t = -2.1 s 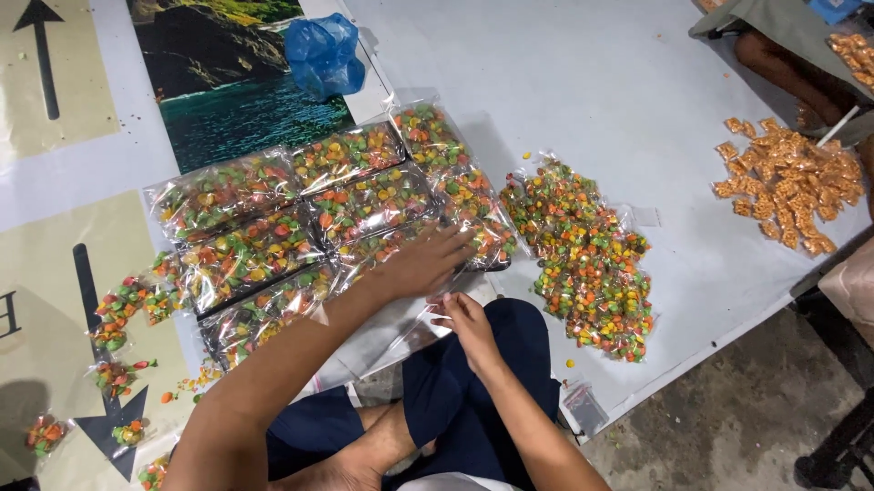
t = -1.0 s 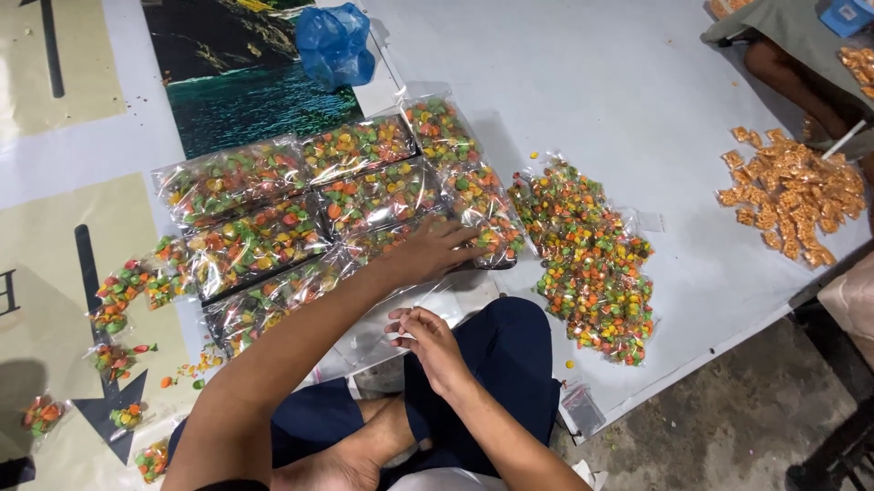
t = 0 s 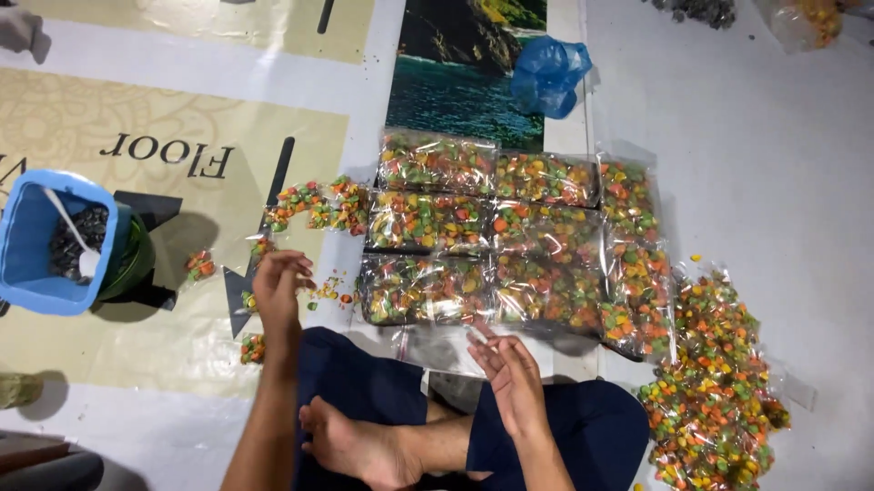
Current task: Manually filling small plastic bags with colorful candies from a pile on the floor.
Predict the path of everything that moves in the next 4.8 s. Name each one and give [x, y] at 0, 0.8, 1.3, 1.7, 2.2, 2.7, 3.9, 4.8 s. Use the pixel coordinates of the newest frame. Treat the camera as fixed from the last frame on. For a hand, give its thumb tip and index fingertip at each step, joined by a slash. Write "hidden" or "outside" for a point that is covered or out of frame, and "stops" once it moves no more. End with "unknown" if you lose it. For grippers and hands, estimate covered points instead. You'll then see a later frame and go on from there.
small clear packet of colorful candies: [324, 214] [319, 210] [308, 222] [297, 221] [339, 259] [474, 343] [494, 352] [466, 327]
left hand: [301, 270]/[305, 253] [327, 237]/[322, 217] [322, 230]/[304, 213] [301, 219]/[300, 209] [324, 242]/[324, 211] [464, 323]/[464, 275] [487, 331]/[490, 321] [460, 335]/[456, 321]
right hand: [503, 343]/[493, 351] [517, 386]/[513, 376] [517, 387]/[515, 377] [517, 386]/[514, 376] [500, 368]/[492, 357] [496, 333]/[495, 331] [510, 342]/[509, 334] [529, 300]/[542, 293]

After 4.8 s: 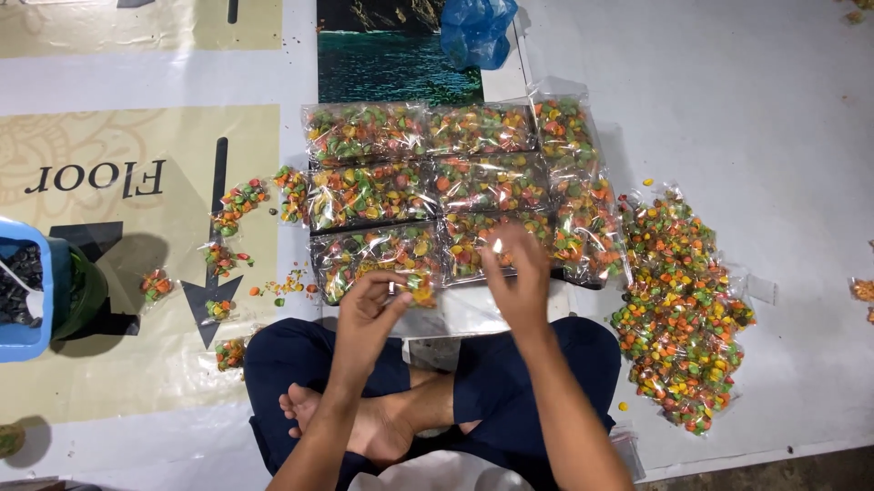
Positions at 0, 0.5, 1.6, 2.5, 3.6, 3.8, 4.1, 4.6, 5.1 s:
small clear packet of colorful candies: [418, 288] [365, 251] [383, 198] hidden hidden hidden hidden hidden hidden
large clear bag of candy packets: [492, 243] [492, 243] [492, 243] [498, 239] [499, 236] [492, 240] [497, 239] [507, 231] [502, 234]
left hand: [413, 297]/[407, 284] [363, 247]/[355, 234] [391, 190]/[385, 178] [411, 213]/[423, 202] [420, 220]/[445, 196] [430, 229]/[457, 203] [458, 235]/[490, 205] [482, 191]/[515, 150] [438, 198]/[461, 154]
right hand: [471, 251]/[481, 241] [474, 197]/[473, 155] [418, 186]/[412, 158] [428, 233]/[426, 225] [422, 236]/[399, 202] [408, 228]/[396, 199] [413, 233]/[399, 200] [438, 230]/[423, 205] [408, 228]/[394, 209]

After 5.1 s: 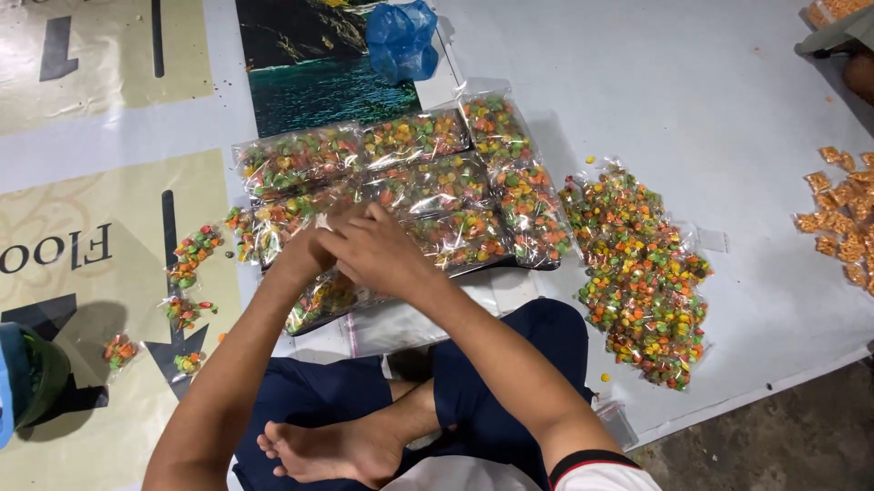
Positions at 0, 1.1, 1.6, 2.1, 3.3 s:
left hand: [367, 218]/[381, 171] [366, 230]/[385, 240] [423, 214]/[428, 201] [443, 230]/[446, 218] [466, 209]/[477, 203]
right hand: [342, 252]/[324, 236] [371, 310]/[367, 307] [500, 251]/[497, 242] [495, 247]/[485, 230] [492, 259]/[482, 237]

